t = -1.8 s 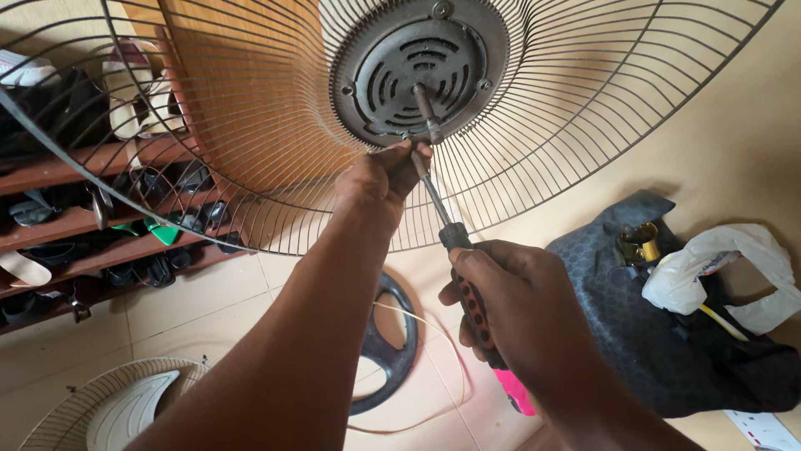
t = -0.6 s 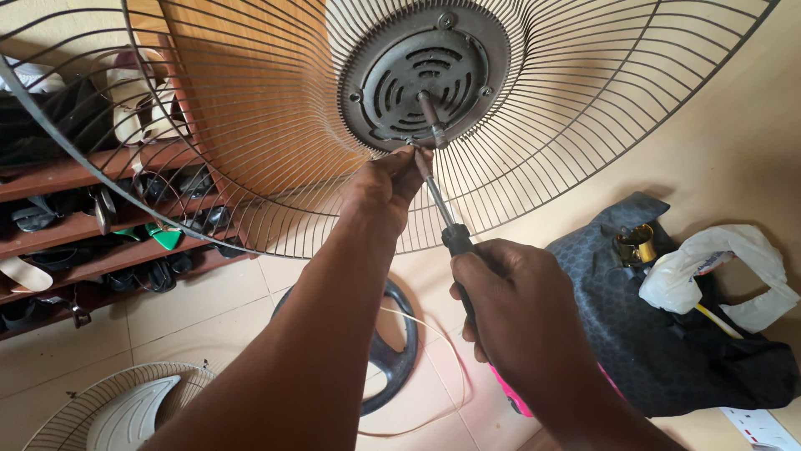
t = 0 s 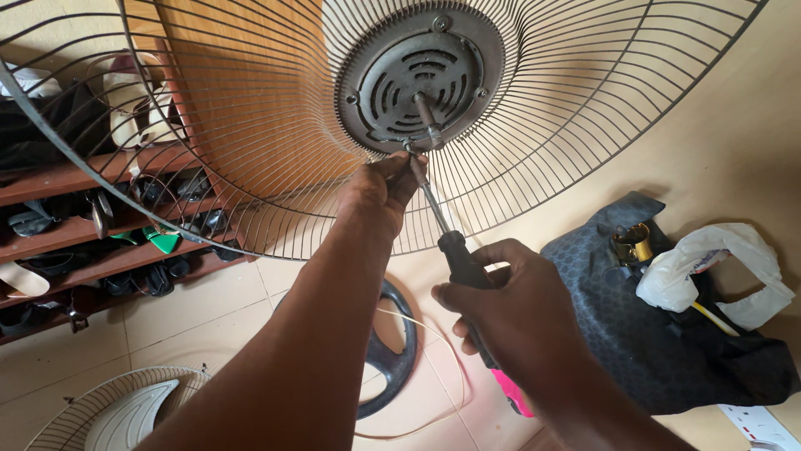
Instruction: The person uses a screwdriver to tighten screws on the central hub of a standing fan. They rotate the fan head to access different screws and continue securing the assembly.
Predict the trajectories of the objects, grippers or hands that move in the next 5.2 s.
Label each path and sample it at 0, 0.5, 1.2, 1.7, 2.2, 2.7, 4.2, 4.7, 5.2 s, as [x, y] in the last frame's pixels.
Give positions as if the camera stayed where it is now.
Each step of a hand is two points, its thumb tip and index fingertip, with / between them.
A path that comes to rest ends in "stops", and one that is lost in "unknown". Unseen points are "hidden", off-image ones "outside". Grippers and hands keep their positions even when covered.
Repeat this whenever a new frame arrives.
black and red screwdriver: [457, 254] [454, 254] [449, 257] [453, 254] [450, 253] [453, 254] [451, 252] [457, 254] [488, 295]
small metal screw: [407, 144] [407, 144] [410, 145] [410, 146] [410, 145] [412, 144] [407, 145] [411, 146] [396, 116]
left hand: [399, 157]/[402, 156] [388, 156]/[407, 156] [415, 158]/[427, 165] [417, 152]/[429, 156] [418, 158]/[427, 162] [419, 157]/[424, 163] [418, 155]/[421, 162] [405, 152]/[411, 158] [385, 176]/[394, 181]
right hand: [438, 287]/[461, 277] [454, 261]/[448, 298] [420, 288]/[436, 273] [451, 256]/[444, 298] [415, 290]/[444, 278] [442, 265]/[443, 290] [446, 267]/[449, 277] [457, 260]/[448, 284] [484, 296]/[486, 322]

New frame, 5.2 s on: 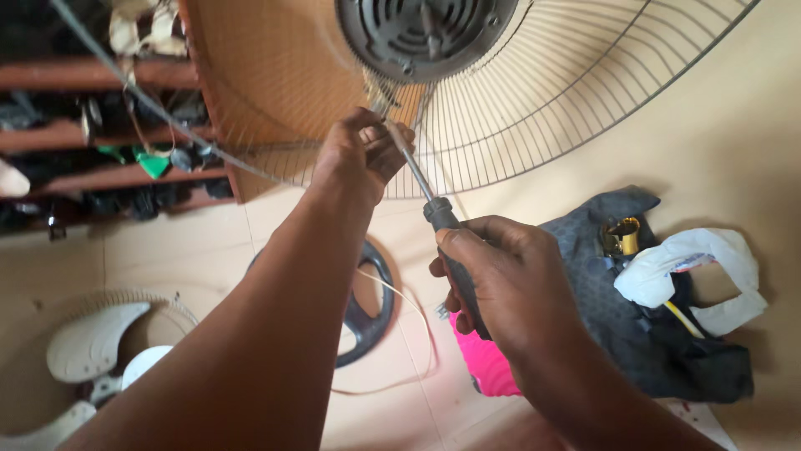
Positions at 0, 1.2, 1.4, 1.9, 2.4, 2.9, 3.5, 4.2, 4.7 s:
black and red screwdriver: [447, 231] [447, 217] [476, 220] [524, 118] outside [540, 62] [502, 33] [518, 33] [512, 29]
standing fan with wire guard: [425, 19] [425, 19] [425, 19] [425, 19] [425, 19] [425, 19] [425, 19] outside outside
small metal screw: hidden hidden hidden hidden hidden hidden [441, 34] [456, 25] [452, 21]
left hand: [374, 117]/[384, 126] [362, 142]/[371, 141] [357, 109]/[376, 109] [450, 78]/[435, 71] [458, 48]/[447, 47] [463, 59]/[461, 58] [429, 31]/[437, 24] outside outside
right hand: [441, 229]/[440, 261] [436, 211]/[433, 231] [414, 178]/[432, 197] [470, 90]/[474, 109] outside [501, 62]/[493, 63] [453, 44]/[455, 41] [469, 40]/[470, 32] [461, 36]/[464, 29]

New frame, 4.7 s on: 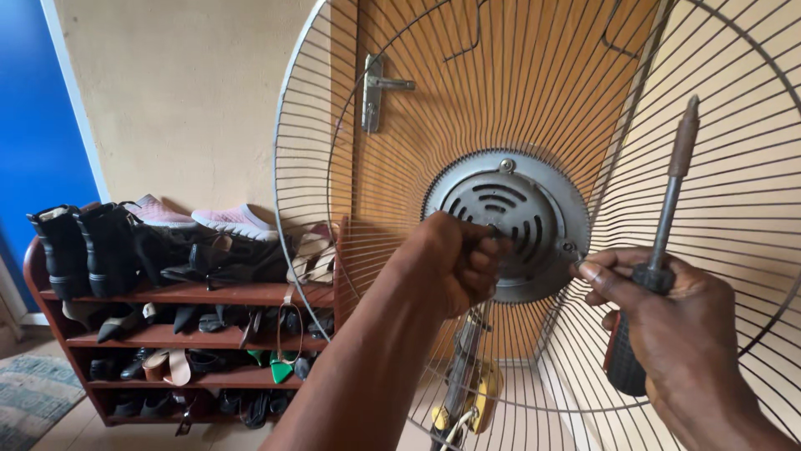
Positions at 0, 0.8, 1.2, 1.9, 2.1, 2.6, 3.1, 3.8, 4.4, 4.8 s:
black and red screwdriver: [655, 269] [645, 263] [628, 265] [646, 266] [640, 262] [633, 261] [638, 268] [625, 257] stops
standing fan with wire guard: [504, 225] [506, 233] [502, 235] [509, 242] [508, 228] [510, 223] [507, 223] [510, 222] [507, 221] [512, 229]
small metal screw: [577, 261] [571, 257] [563, 262] [570, 256] [569, 252] [565, 258] [564, 261] [563, 260] [559, 256] [561, 263]
left hand: [484, 231]/[500, 243] [498, 256]/[519, 268] [498, 259]/[522, 275] [441, 417]/[434, 419] [449, 411]/[443, 391] [437, 408]/[437, 385] [436, 400]/[438, 381] [435, 399]/[436, 379] [436, 396]/[436, 381] [428, 400]/[432, 383]
right hand: [591, 274]/[592, 267] [585, 269]/[588, 266] [571, 273]/[571, 267] [587, 275]/[585, 263] [587, 272]/[582, 261] [581, 271]/[581, 264] [583, 275]/[583, 266] [568, 267]/[572, 262] [574, 271]/[571, 264] [570, 275]/[572, 270]

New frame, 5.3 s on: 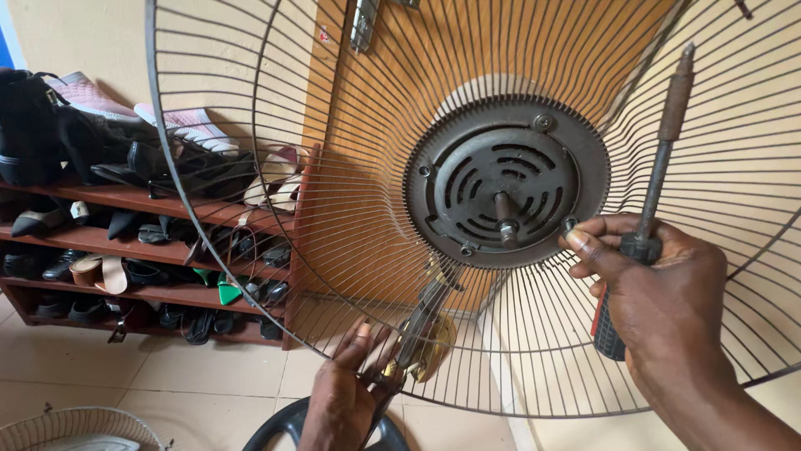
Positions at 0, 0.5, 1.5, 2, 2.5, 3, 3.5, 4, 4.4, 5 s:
black and red screwdriver: [645, 232] [655, 223] [651, 221] [653, 203] [654, 207] [645, 196] [650, 192] [657, 196] [647, 210] [648, 228]
standing fan with wire guard: [506, 182] [517, 173] [499, 163] [504, 151] [507, 157] [506, 155] [507, 147] [516, 151] [501, 171] [503, 184]
small metal screw: [571, 224] [578, 219] [570, 216] [569, 192] [569, 197] [569, 192] [569, 187] [576, 189] [571, 202] [574, 221]
left hand: [358, 331]/[362, 326] [355, 328]/[369, 327] [400, 341]/[409, 339] [402, 350]/[413, 349] [405, 365]/[415, 365] [421, 377]/[429, 371] [426, 372]/[433, 377] [423, 379]/[430, 379] [419, 344]/[425, 348] [554, 227]/[560, 243]
right hand: [575, 241]/[578, 234] [588, 237]/[589, 229] [580, 230]/[580, 223] [589, 218]/[587, 210] [580, 216]/[586, 210] [578, 208]/[581, 201] [579, 204]/[585, 197] [589, 204]/[594, 195] [579, 220]/[587, 213] [581, 236]/[585, 232]

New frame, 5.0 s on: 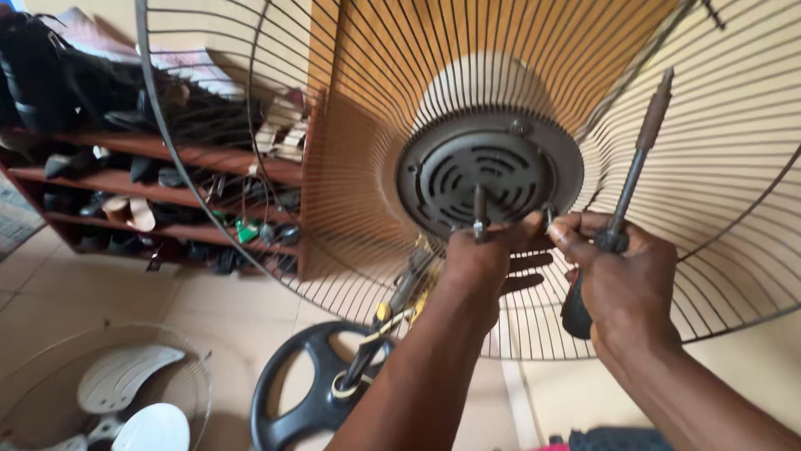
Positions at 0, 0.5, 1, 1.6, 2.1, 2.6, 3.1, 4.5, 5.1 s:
black and red screwdriver: [615, 228] [611, 229] [613, 341] [616, 375] [631, 382] [616, 389] [611, 391] [488, 379] [456, 345]
standing fan with wire guard: [488, 175] [480, 181] [474, 180] [468, 179] [473, 178] [473, 179] [476, 178] [478, 182] [479, 187]
left hand: [532, 220]/[538, 232] [538, 229]/[543, 224] [538, 225]/[533, 226] [528, 219]/[531, 221] [528, 215]/[538, 223] [531, 227]/[538, 229] [525, 221]/[540, 228] [397, 183]/[409, 190] [394, 184]/[407, 190]
right hand: [554, 231]/[558, 226] [556, 236]/[559, 224] [593, 357]/[583, 345] [610, 385]/[598, 355] [628, 396]/[626, 374] [599, 401]/[596, 371] [594, 403]/[599, 376] [470, 402]/[473, 357] [426, 357]/[453, 327]

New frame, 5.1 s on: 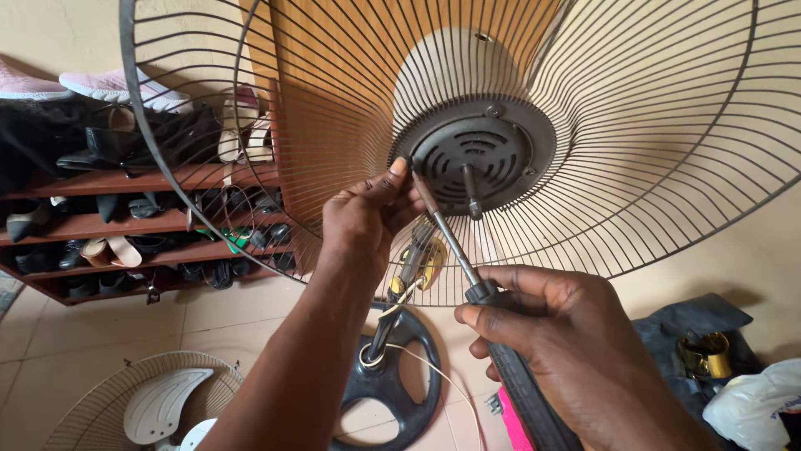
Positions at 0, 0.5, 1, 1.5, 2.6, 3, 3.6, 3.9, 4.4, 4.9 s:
black and red screwdriver: [487, 301] [487, 297] [493, 296] [477, 296] [463, 293] [452, 285] [419, 280] [419, 278] [447, 305] [503, 299]
small metal screw: [411, 164] [408, 159] [413, 160] [410, 162] [411, 161] [401, 151] [408, 160] [406, 165] [412, 163] [404, 181]
left hand: [393, 169]/[405, 171] [395, 168]/[410, 179] [398, 164]/[413, 174] [394, 159]/[408, 172] [398, 160]/[409, 171] [376, 164]/[433, 203] [400, 189]/[419, 197] [395, 158]/[411, 164] [398, 163]/[407, 168] [389, 189]/[388, 187]
right hand: [466, 317]/[478, 286] [468, 315]/[478, 287] [472, 311]/[484, 288] [461, 313]/[469, 291] [446, 309]/[455, 294] [434, 297]/[433, 291] [391, 306]/[401, 281] [406, 313]/[417, 287] [438, 328]/[443, 322] [456, 321]/[468, 340]

